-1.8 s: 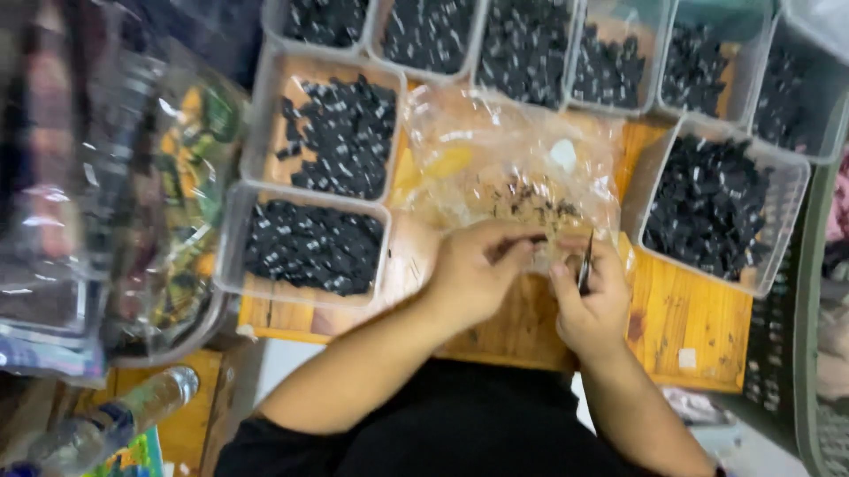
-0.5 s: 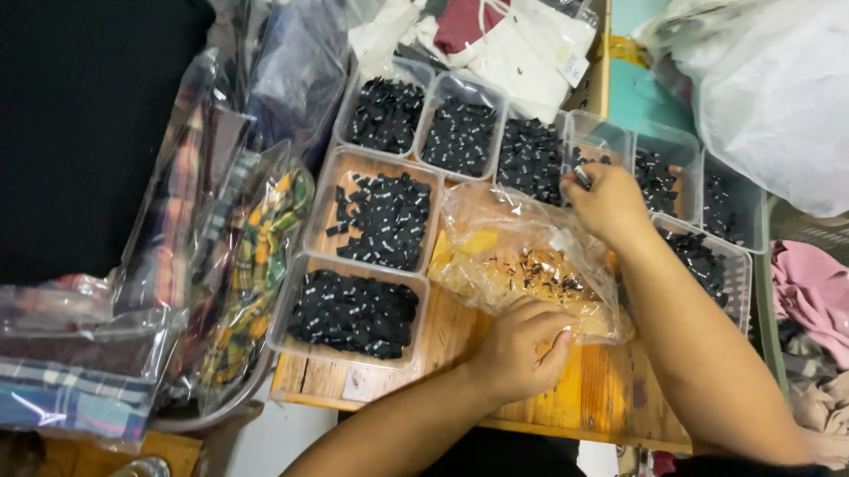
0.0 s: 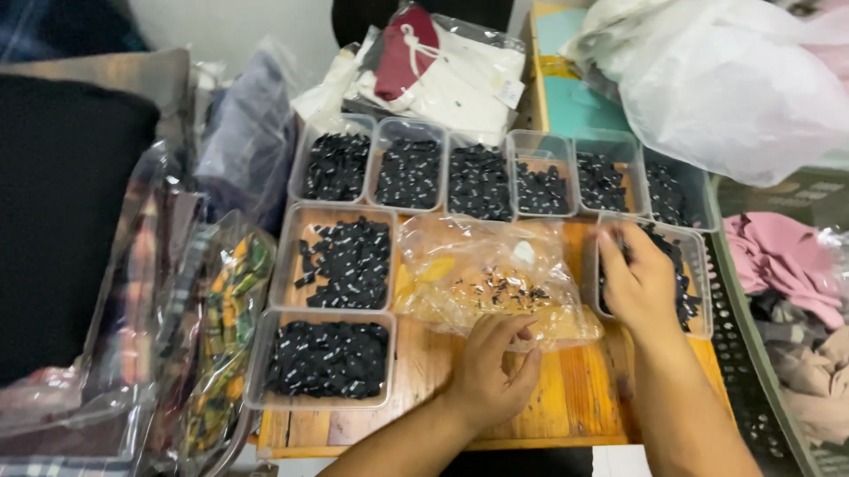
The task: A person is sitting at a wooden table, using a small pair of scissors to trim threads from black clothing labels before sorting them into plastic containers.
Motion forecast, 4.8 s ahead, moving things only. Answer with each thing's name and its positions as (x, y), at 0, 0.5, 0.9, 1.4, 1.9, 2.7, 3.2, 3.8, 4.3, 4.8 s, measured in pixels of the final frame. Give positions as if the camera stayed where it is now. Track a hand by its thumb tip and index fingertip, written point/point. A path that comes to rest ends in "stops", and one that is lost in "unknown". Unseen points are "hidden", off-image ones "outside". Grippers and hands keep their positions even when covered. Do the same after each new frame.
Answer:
small black thread scissors: (624, 248) (697, 316) (708, 306) (701, 281) (674, 284) (567, 369) (554, 362) (550, 344) (511, 335) (508, 340)
small black clothing label: hidden hidden hidden hidden hidden (541, 310) (531, 310) (499, 313) (486, 319) (494, 324)
left hand: (536, 355)/(540, 321) (579, 352)/(579, 320) (558, 355)/(567, 335) (565, 365)/(573, 353) (562, 368)/(574, 353) (544, 313)/(552, 319) (528, 310)/(533, 308) (494, 316)/(506, 318) (483, 320)/(486, 314) (493, 326)/(495, 319)
right hand: (603, 235)/(591, 234) (669, 301)/(672, 296) (692, 303)/(688, 294) (689, 285)/(681, 270) (662, 285)/(655, 277) (552, 330)/(540, 324) (532, 324)/(525, 322) (537, 353)/(532, 320) (517, 345)/(502, 345) (511, 349)/(494, 358)

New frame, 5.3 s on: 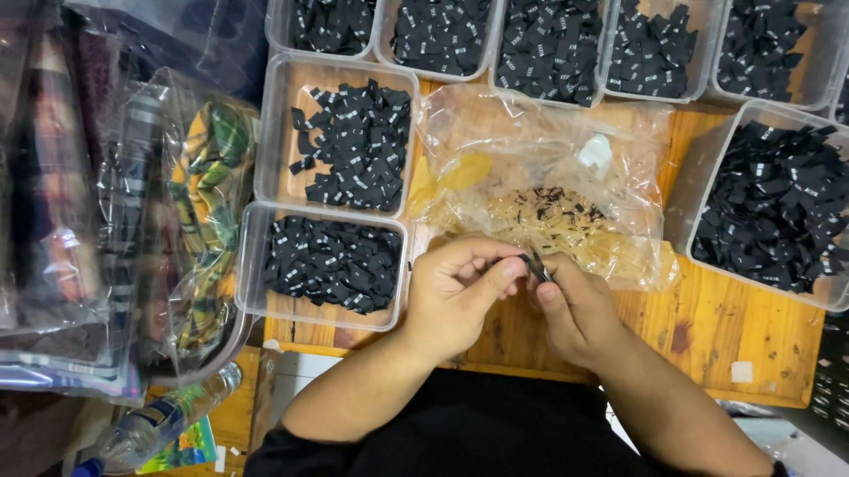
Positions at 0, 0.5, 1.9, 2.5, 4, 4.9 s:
small black thread scissors: (539, 268) (533, 268) (530, 263) (530, 259) (586, 267) (591, 271)
small black clothing label: (525, 260) (525, 258) (524, 253) (524, 249) (529, 272) (541, 277)
left hand: (517, 262)/(521, 248) (516, 257)/(521, 251) (516, 254)/(521, 250) (515, 250)/(520, 247) (533, 278)/(536, 234) (532, 282)/(527, 232)
right hand: (542, 285)/(521, 286) (536, 279)/(523, 283) (536, 274)/(518, 285) (537, 269)/(523, 284) (555, 270)/(550, 250) (553, 270)/(552, 261)

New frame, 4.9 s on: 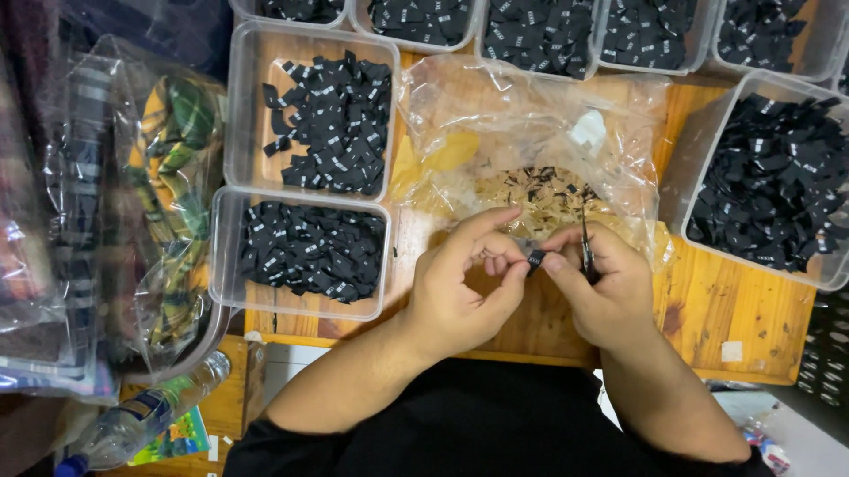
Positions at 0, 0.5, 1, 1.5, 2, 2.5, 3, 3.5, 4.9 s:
small black thread scissors: (586, 252) (582, 248) (554, 251) (542, 251) (532, 246) (529, 250) stops
small black clothing label: (535, 260) (532, 247) (510, 236) (515, 233) (519, 237) stops
left hand: (525, 265)/(519, 213) (525, 247)/(536, 227) (507, 233)/(524, 221) (516, 239)/(519, 224) (514, 243)/(518, 236) (514, 244)/(519, 242) stops
right hand: (547, 252)/(546, 243) (540, 245)/(539, 235) (562, 260)/(524, 262) (538, 264)/(528, 264) (535, 265)/(514, 253) (538, 259)/(516, 272) stops

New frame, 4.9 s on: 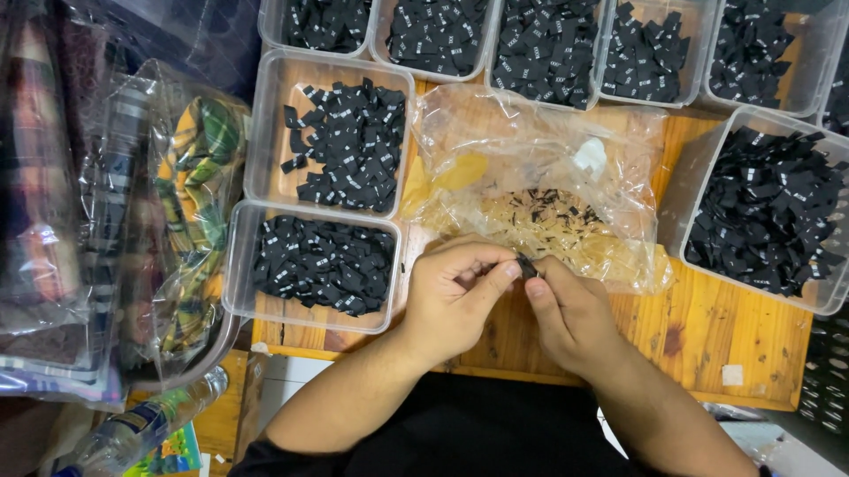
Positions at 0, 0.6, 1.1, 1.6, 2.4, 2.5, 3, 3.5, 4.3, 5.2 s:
small black thread scissors: (528, 268) (528, 256) (569, 255) (575, 262) (652, 78) (637, 78) (835, 147) outside (824, 203) (832, 197)
small black clothing label: (521, 262) (522, 249) (515, 248) (531, 257) (600, 101) hidden hidden hidden hidden hidden
left hand: (516, 260)/(519, 263) (516, 251)/(523, 250) (487, 239)/(518, 237) (521, 263)/(532, 244) (534, 292)/(516, 312) (533, 295)/(518, 316) (537, 298)/(517, 323) (561, 317)/(545, 333) (555, 321)/(549, 331) (541, 301)/(535, 318)
right hand: (536, 274)/(523, 292) (538, 262)/(523, 292) (562, 262)/(540, 257) (542, 256)/(540, 252) (614, 85)/(617, 96) (597, 87)/(605, 78) (800, 123)/(778, 107) (830, 249)/(833, 231) (787, 198)/(786, 201) (806, 188)/(796, 196)

